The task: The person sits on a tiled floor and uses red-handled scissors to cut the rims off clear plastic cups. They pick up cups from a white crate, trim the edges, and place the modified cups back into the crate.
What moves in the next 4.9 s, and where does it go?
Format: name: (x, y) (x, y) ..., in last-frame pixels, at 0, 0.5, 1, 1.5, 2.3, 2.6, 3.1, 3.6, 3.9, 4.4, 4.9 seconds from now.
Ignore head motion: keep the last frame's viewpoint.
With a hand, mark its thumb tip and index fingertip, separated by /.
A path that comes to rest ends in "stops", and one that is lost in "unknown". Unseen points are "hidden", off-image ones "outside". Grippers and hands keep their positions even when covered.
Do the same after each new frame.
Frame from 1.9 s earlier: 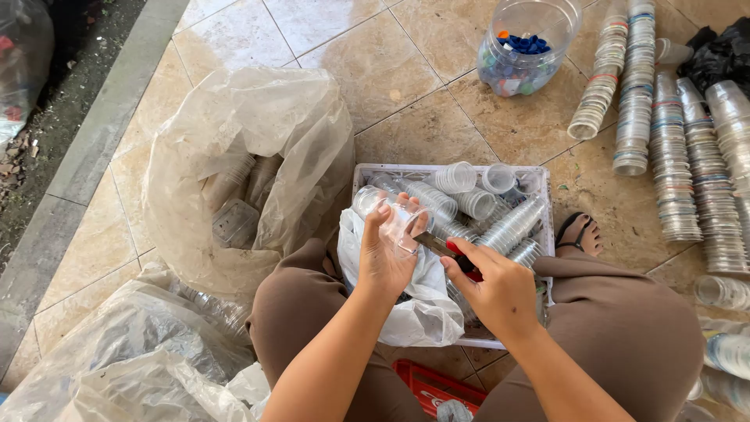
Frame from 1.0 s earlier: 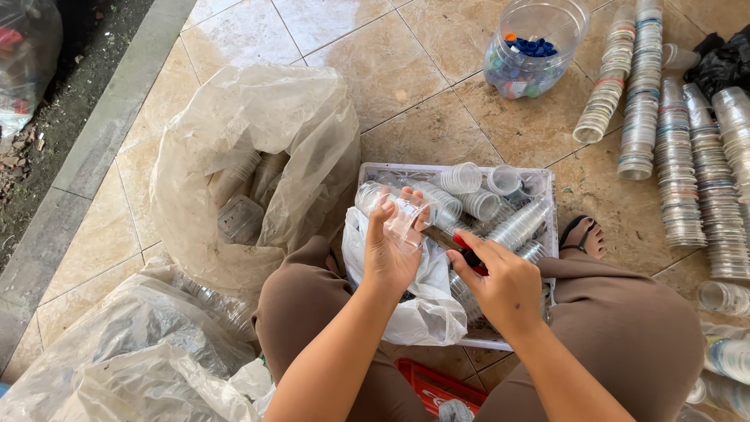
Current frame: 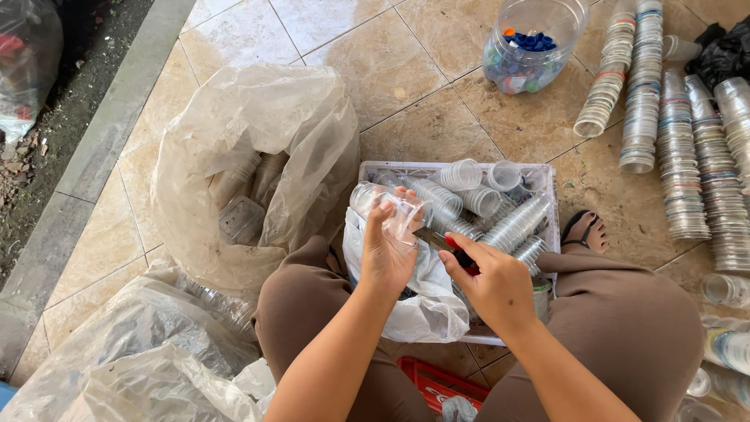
clear plastic cup: (387, 207) (391, 206) (392, 208) (387, 207) (386, 206) (390, 205) (391, 205) (392, 204) (402, 210) stops
left hand: (388, 202)/(379, 195) (394, 200)/(383, 189) (395, 201)/(386, 195) (388, 198)/(382, 193) (386, 196)/(380, 191) (389, 194)/(382, 188) (390, 195)/(384, 189) (391, 195)/(386, 191) (402, 200)/(397, 195) (404, 200)/(393, 193) (408, 205)/(387, 193)
right hand: (442, 253)/(449, 239) (441, 254)/(448, 239) (441, 257)/(446, 243) (447, 252)/(455, 236) (438, 255)/(447, 243) (440, 254)/(448, 239) (440, 251)/(449, 238) (436, 247)/(444, 237) (438, 250)/(444, 241) (439, 246)/(439, 252) (436, 252)/(433, 260)

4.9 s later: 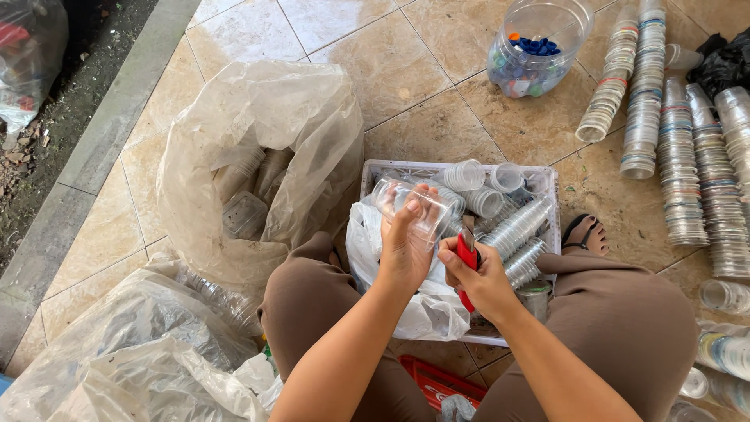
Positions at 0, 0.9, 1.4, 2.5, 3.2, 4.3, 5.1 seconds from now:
clear plastic cup: (414, 206) (375, 197) (396, 201) (407, 206) (408, 212) (431, 222) (439, 226)
red-handled cutter: (465, 254) (454, 257) (459, 271) (466, 257) (477, 257) (517, 244) (502, 240)
left hand: (416, 204)/(395, 192) (360, 184)/(366, 174) (379, 190)/(393, 183) (401, 191)/(412, 189) (401, 195)/(404, 194) (437, 203)/(419, 201) (442, 204)/(426, 209)
right hand: (442, 252)/(439, 259) (431, 260)/(436, 258) (459, 266)/(451, 283) (461, 255)/(452, 261) (457, 272)/(462, 256) (486, 230)/(494, 236) (468, 234)/(481, 231)

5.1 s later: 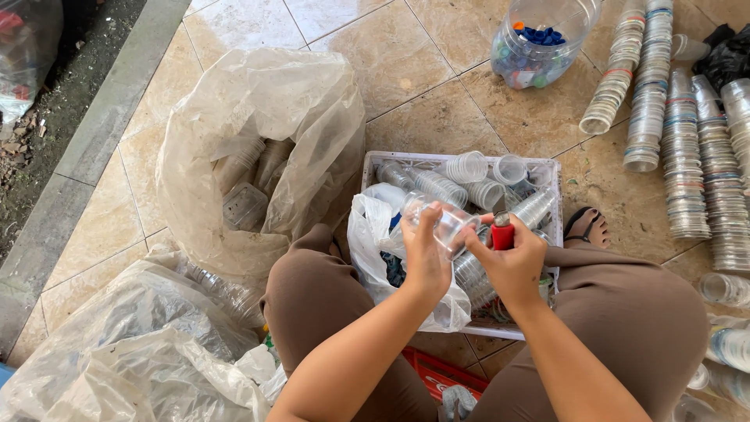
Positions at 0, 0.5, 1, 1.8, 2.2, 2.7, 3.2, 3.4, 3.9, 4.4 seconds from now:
clear plastic cup: (439, 220) (433, 220) (405, 201) (402, 203) (402, 206) (404, 211) (403, 211) (404, 209) (401, 205) (412, 213)
red-handled cutter: (503, 234) (508, 239) (474, 242) (465, 240) (462, 242) (459, 242) (459, 250) (468, 246) (459, 253) (488, 253)
left hand: (442, 198)/(426, 203) (432, 196)/(416, 202) (424, 185)/(387, 183) (421, 190)/(384, 183) (419, 190)/(386, 188) (416, 194)/(387, 194) (412, 193)/(393, 196) (411, 187)/(389, 189) (407, 185)/(389, 188) (391, 184)/(407, 192)
right hand: (469, 229)/(482, 226) (484, 233)/(482, 225) (461, 242)/(467, 244) (455, 238)/(458, 238) (452, 240)/(453, 242) (450, 240)/(451, 246) (452, 247)/(450, 257) (460, 243)/(456, 257) (455, 249)/(449, 261) (483, 226)/(483, 227)

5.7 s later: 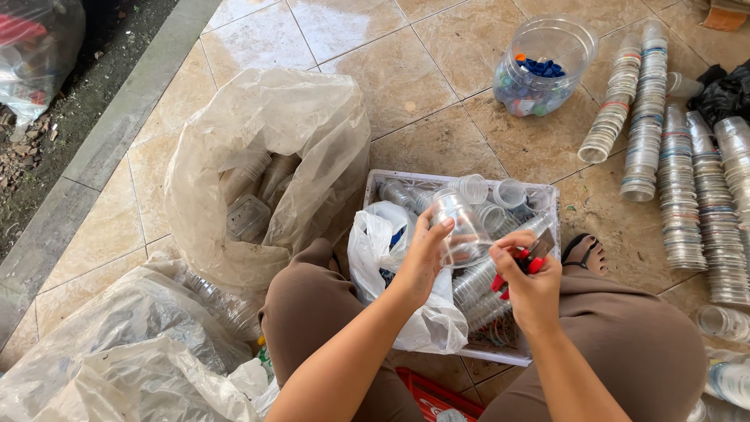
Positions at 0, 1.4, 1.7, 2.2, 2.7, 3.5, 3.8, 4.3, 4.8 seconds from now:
clear plastic cup: (459, 227) (469, 238) (467, 240) (460, 239) (481, 228) (456, 250) (445, 257) (443, 265) (466, 262)
red-handled cutter: (521, 263) (521, 260) (517, 260) (510, 262) (525, 265) (505, 254) (493, 263) (498, 271) (517, 255)
left hand: (452, 217)/(440, 205) (451, 229)/(467, 211) (455, 228)/(462, 219) (451, 221)/(454, 222) (451, 226)/(453, 211) (450, 227)/(459, 228) (444, 234)/(452, 236) (446, 241)/(450, 245) (465, 238)/(469, 240)
right hand: (496, 246)/(500, 248) (497, 244)/(502, 238) (496, 243)/(499, 238) (484, 253)/(488, 245) (506, 237)/(513, 232) (483, 250)/(480, 247) (475, 259)/(475, 255) (469, 263)/(474, 253) (489, 250)/(491, 247)

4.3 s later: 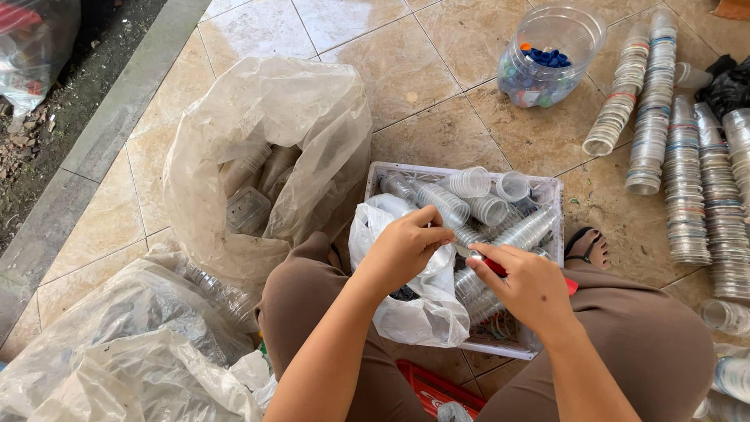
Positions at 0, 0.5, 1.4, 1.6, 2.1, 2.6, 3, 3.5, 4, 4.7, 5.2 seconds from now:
clear plastic cup: (443, 260) (466, 257) (475, 272) (474, 269) (490, 249) (442, 216) (435, 207) (433, 202) (443, 209) (439, 201) (444, 205)
red-handled cutter: (498, 266) (518, 249) (513, 250) (514, 249) (548, 248) (518, 256) (493, 277) (493, 277) (498, 282) (489, 290) (496, 284)
left hand: (446, 235)/(450, 240) (465, 233)/(470, 235) (471, 245)/(473, 246) (471, 240)/(473, 243) (462, 214)/(460, 224) (443, 198)/(442, 202) (430, 195)/(424, 191) (437, 200)/(417, 177) (455, 211)/(428, 171) (451, 201)/(424, 163) (454, 204)/(428, 165)
right hand: (469, 258)/(474, 248) (489, 245)/(491, 241) (482, 249)/(481, 251) (485, 248)/(483, 250) (516, 228)/(518, 230) (516, 236)/(510, 242) (491, 240)/(486, 258) (498, 241)/(489, 255) (498, 241)/(487, 254) (481, 247)/(468, 266) (492, 241)/(479, 259)

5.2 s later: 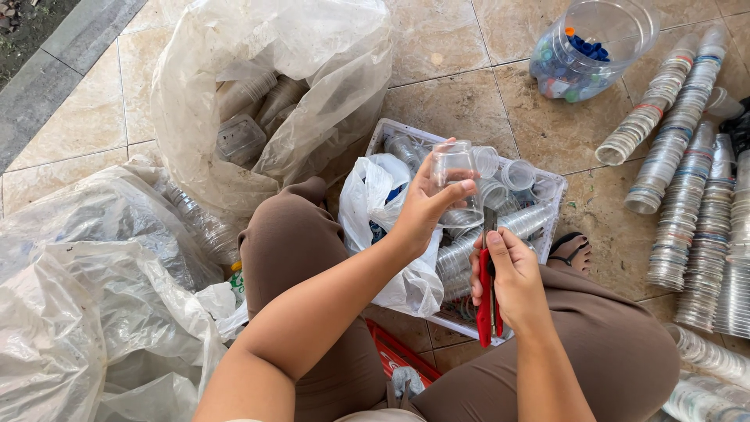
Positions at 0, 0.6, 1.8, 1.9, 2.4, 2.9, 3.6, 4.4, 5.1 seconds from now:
clear plastic cup: (457, 184) (455, 183) (454, 181) (457, 181) (467, 187) (463, 184) (470, 203) (453, 177) (456, 187)
red-handled cutter: (487, 275) (482, 276) (494, 277) (495, 276) (502, 281) (497, 278) (509, 265) (489, 272) (487, 280)
left hand: (470, 184)/(451, 138) (472, 183)/(453, 148) (469, 181)/(456, 139) (464, 178)/(458, 144) (482, 191)/(471, 144) (481, 191)/(464, 136) (484, 185)/(480, 186) (475, 179)/(455, 144) (469, 184)/(454, 153)
right hand: (495, 232)/(477, 247) (489, 231)/(471, 246) (502, 232)/(484, 245) (506, 233)/(487, 245) (508, 242)/(489, 249) (500, 240)/(484, 247) (495, 241)/(496, 237) (499, 232)/(476, 242) (492, 229)/(475, 247)

